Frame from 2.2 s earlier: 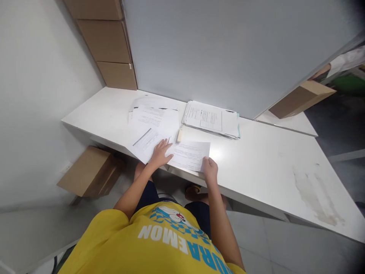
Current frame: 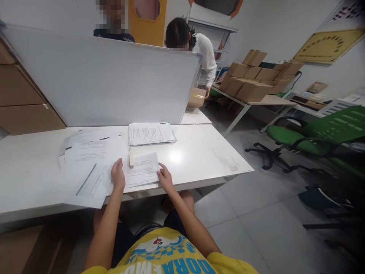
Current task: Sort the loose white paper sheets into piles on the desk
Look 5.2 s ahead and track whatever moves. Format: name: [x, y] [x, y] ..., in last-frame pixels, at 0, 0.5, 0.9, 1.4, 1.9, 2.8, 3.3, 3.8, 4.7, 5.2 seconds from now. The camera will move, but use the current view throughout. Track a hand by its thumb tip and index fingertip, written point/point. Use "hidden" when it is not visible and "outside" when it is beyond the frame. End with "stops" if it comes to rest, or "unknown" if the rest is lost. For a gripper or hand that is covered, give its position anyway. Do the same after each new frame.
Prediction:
small white sheet with printed text: [142, 170] [157, 171] [163, 134] [156, 139] stops
small white sheet with dark stripe: [92, 185] [92, 185] [92, 185] [92, 185] [90, 191] [81, 151] [92, 157] [94, 157] [94, 160] [95, 160]
left hand: [121, 163]/[121, 158] [117, 167]/[119, 163] [135, 167]/[133, 159] [136, 169]/[134, 161] [121, 192]/[113, 180] [89, 160]/[94, 153] [100, 167]/[98, 158] [115, 163]/[103, 154] [105, 167]/[108, 162] [103, 165]/[106, 161]
right hand: [158, 171]/[157, 163] [174, 176]/[177, 169] [174, 142]/[179, 136] [160, 149]/[163, 141] [160, 170]/[159, 163] [159, 166]/[157, 163] stops

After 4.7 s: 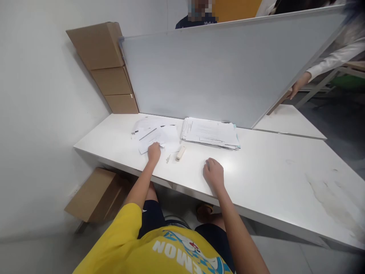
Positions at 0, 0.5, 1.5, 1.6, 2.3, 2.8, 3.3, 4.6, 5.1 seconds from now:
small white sheet with dark stripe: [151, 139] [152, 139] [198, 176] [201, 181] [204, 185] [202, 185] [202, 185] [187, 177] [187, 177]
left hand: [157, 147]/[160, 144] [156, 145]/[159, 142] [193, 194]/[199, 189] [195, 195]/[203, 191] [195, 195]/[207, 188] [195, 196]/[206, 186] [196, 197]/[206, 186] [189, 191]/[195, 180] [191, 192]/[195, 179]

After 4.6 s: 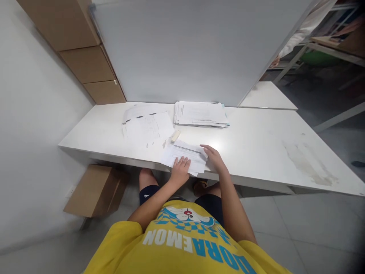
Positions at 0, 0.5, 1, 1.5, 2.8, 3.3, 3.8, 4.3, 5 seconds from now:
left hand: [186, 171]/[190, 161] [188, 172]/[191, 160] [187, 172]/[191, 160] [187, 172]/[191, 160] [149, 185]/[150, 177] [151, 176]/[149, 169] stops
right hand: [204, 148]/[200, 146] [198, 174]/[197, 175] [200, 173]/[200, 177] [201, 174]/[200, 178] [204, 170]/[203, 175] [201, 167]/[205, 165] [174, 148]/[172, 140] [180, 149]/[173, 142] [180, 148]/[174, 142]

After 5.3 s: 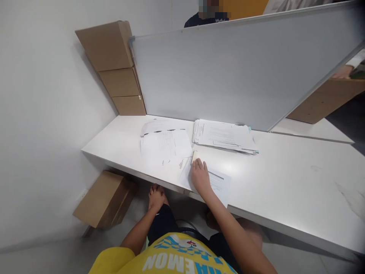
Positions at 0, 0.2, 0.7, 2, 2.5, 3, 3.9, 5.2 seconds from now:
small white sheet with dark stripe: [205, 181] [207, 181] [208, 188] [222, 137] [222, 134] stops
large white sheet with black edge marks: [167, 144] [167, 144] [167, 144] [167, 144] [162, 149] [152, 152] [188, 200] [212, 192]
left hand: [162, 193]/[161, 186] [162, 193]/[162, 186] [162, 193]/[162, 186] [163, 193]/[164, 188] [163, 194]/[164, 189] [163, 195]/[163, 189] [154, 189]/[162, 188] [175, 182]/[173, 173]
right hand: [195, 172]/[193, 162] [197, 171]/[194, 160] [218, 204]/[207, 189] [196, 140]/[194, 139] [180, 147]/[184, 142] [168, 152]/[175, 146] [213, 195]/[214, 194] [236, 193]/[233, 187]

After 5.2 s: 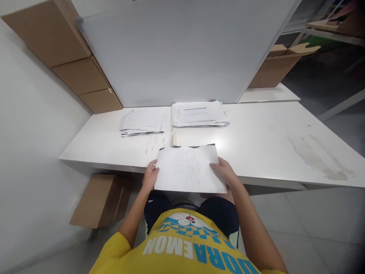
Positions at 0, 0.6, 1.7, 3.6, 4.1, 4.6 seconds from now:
large white sheet with black edge marks: [188, 168] [190, 163] [184, 162] [186, 162] [185, 161] [188, 155]
left hand: [159, 168]/[157, 161] [158, 163]/[157, 158] [158, 161]/[160, 157] [157, 147]/[169, 148] unknown
right hand: [211, 164]/[209, 160] [213, 161]/[211, 157] [207, 161]/[206, 155] [209, 158]/[204, 152] [210, 157]/[205, 151] [209, 149]/[204, 145]

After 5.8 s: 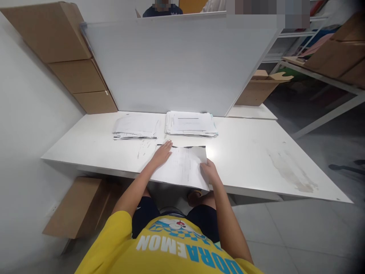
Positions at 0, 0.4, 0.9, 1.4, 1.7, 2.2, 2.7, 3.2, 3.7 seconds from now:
large white sheet with black edge marks: [181, 165] [182, 167] [208, 149] [185, 124] [185, 124] [188, 124] stops
left hand: [172, 153]/[174, 145] [175, 157]/[174, 146] [159, 142]/[157, 136] [160, 144]/[158, 138] unknown
right hand: [202, 166]/[199, 161] [203, 166]/[200, 163] [236, 150]/[234, 149] [201, 121]/[199, 119] [200, 119]/[205, 112] [184, 135]/[188, 127] [175, 133]/[177, 128] [184, 135]/[190, 126] [185, 138]/[190, 128]

